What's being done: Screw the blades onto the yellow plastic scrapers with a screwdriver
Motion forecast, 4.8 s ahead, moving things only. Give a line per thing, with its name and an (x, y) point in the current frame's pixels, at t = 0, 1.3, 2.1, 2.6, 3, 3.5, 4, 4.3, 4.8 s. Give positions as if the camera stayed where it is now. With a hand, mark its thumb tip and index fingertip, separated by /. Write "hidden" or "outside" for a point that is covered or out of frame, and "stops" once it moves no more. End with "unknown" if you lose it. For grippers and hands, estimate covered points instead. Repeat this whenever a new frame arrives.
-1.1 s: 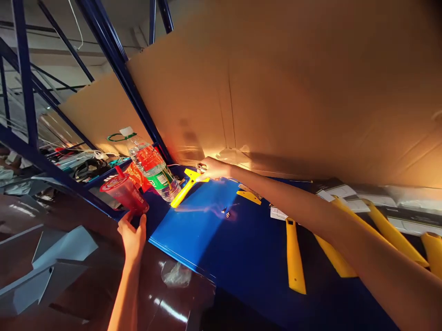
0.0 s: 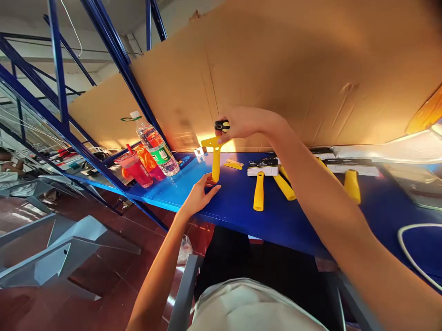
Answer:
yellow plastic scraper: (216, 159) (183, 163) (192, 174) (189, 179) (194, 183) (198, 184) (196, 187) (198, 192) (202, 193)
black and yellow screwdriver: (222, 126) (234, 157) (232, 154) (232, 149) (227, 138) (216, 134) (212, 137) (209, 142) (208, 149)
metal scraper blade: hidden hidden hidden (226, 156) (218, 146) (204, 141) (198, 151) (199, 154) (205, 160)
left hand: (222, 185)/(219, 175) (199, 177)/(195, 173) (196, 174)/(200, 171) (193, 171)/(198, 171) (197, 173)/(202, 174) (202, 175)/(205, 176) (201, 175)/(200, 174) (204, 178)/(203, 180) (210, 178)/(210, 181)
right hand: (220, 143)/(223, 136) (232, 169)/(239, 164) (234, 168)/(236, 161) (235, 161)/(235, 156) (225, 150)/(229, 146) (211, 152)/(216, 146) (207, 155)/(211, 150) (206, 157)/(209, 155) (209, 164)/(211, 157)

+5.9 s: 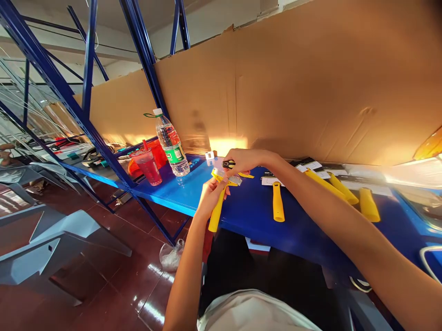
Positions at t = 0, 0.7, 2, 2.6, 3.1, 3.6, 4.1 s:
black and yellow screwdriver: (229, 164) hidden (247, 135) (230, 161) (238, 170) (241, 183) (237, 187)
small yellow clamp plate: (246, 175) hidden (238, 149) (226, 176) (229, 182) (219, 178) (217, 178)
left hand: (229, 176)/(229, 183) (226, 176)/(225, 182) (226, 176)/(226, 182) (230, 180)/(231, 184) (231, 179)/(233, 184) (227, 178)/(226, 180) (218, 173)/(221, 181)

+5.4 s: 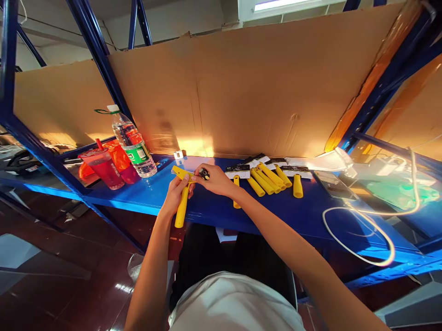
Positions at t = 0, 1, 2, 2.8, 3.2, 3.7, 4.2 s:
yellow plastic scraper: (184, 196) (218, 162) (217, 166) (216, 167) (214, 166) stops
black and yellow screwdriver: (204, 174) (229, 139) (231, 151) (228, 152) (231, 148) (227, 146) (230, 142)
small yellow clamp plate: (184, 174) (219, 147) (222, 155) (221, 156) (222, 154) (220, 155) (218, 152)
left hand: (191, 173)/(194, 178) (225, 146)/(224, 154) (223, 154)/(224, 163) (224, 155)/(223, 163) (221, 151)/(222, 162) stops
right hand: (194, 177)/(196, 176) (226, 150)/(229, 149) (225, 156)/(228, 158) (226, 158)/(228, 158) (228, 156)/(229, 156) (223, 156)/(227, 155) (223, 152)/(223, 149)

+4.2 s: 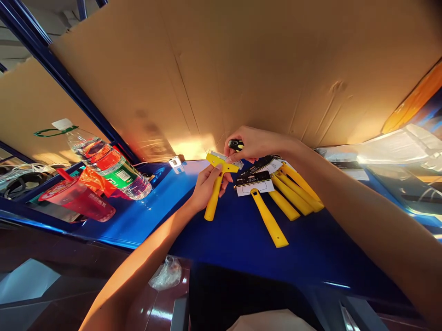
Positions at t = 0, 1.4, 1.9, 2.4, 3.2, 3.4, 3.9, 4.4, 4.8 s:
yellow plastic scraper: (216, 188) hidden hidden (157, 207) (172, 231) (173, 230) (176, 230) (178, 231) (179, 232)
black and yellow screwdriver: (236, 145) hidden hidden (192, 225) (202, 188) (203, 189) (200, 190) (175, 185) (173, 191)
metal scraper blade: (219, 155) hidden hidden (134, 186) (163, 198) (164, 197) (171, 196) hidden hidden
small yellow clamp plate: (222, 164) hidden hidden (136, 192) (164, 204) (166, 202) (172, 202) (176, 203) (176, 204)

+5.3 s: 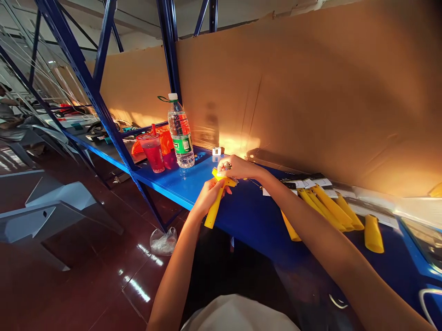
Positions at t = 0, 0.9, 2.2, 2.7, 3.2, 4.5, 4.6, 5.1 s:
yellow plastic scraper: (217, 199) (216, 193) (215, 193) (215, 192) (216, 192) (227, 190) (227, 190) (217, 183)
black and yellow screwdriver: (227, 165) (240, 171) (237, 158) (232, 166) (234, 166) (240, 160) stops
small yellow clamp plate: (224, 178) (220, 172) (218, 171) (218, 172) (218, 171) (226, 174) (226, 174) hidden
left hand: (227, 178)/(230, 190) (224, 173)/(223, 181) (221, 172)/(222, 178) (221, 172)/(222, 177) (223, 172)/(223, 178) (236, 187)/(234, 171) (235, 187)/(234, 172) (225, 177)/(218, 162)
right hand: (220, 175)/(221, 174) (238, 181)/(235, 179) (230, 167)/(233, 168) (227, 174)/(227, 176) (225, 177)/(226, 171) (235, 169)/(238, 172) (234, 168)/(236, 172) (230, 156)/(235, 165)

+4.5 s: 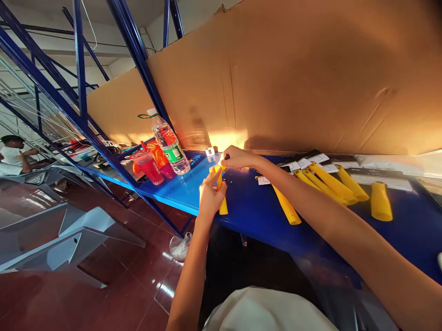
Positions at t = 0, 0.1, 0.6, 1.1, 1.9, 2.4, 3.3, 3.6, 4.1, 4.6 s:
yellow plastic scraper: (220, 188) (220, 189) (209, 184) (198, 185) (206, 189) (207, 190) (209, 191) (208, 192) (208, 192) (201, 189)
black and yellow screwdriver: (227, 156) (226, 156) (228, 153) (232, 172) (225, 150) (227, 150) (228, 150) (227, 151) (228, 151) (233, 173)
metal scraper blade: hidden hidden hidden hidden (210, 162) (212, 163) (216, 164) (215, 164) (215, 164) (198, 159)
left hand: (228, 184)/(223, 169) (227, 184)/(224, 169) (214, 177)/(206, 164) (200, 180)/(191, 170) (211, 185)/(204, 171) (212, 183)/(205, 171) (212, 183)/(207, 172) (213, 184)/(207, 173) (212, 184)/(206, 173) (203, 181)/(193, 172)
right hand: (224, 166)/(227, 168) (223, 165)/(226, 169) (216, 155)/(224, 162) (230, 188)/(230, 182) (211, 164)/(215, 164) (217, 162)/(220, 165) (219, 164)/(221, 166) (219, 165)/(220, 166) (218, 166)/(222, 167) (234, 188)/(231, 183)

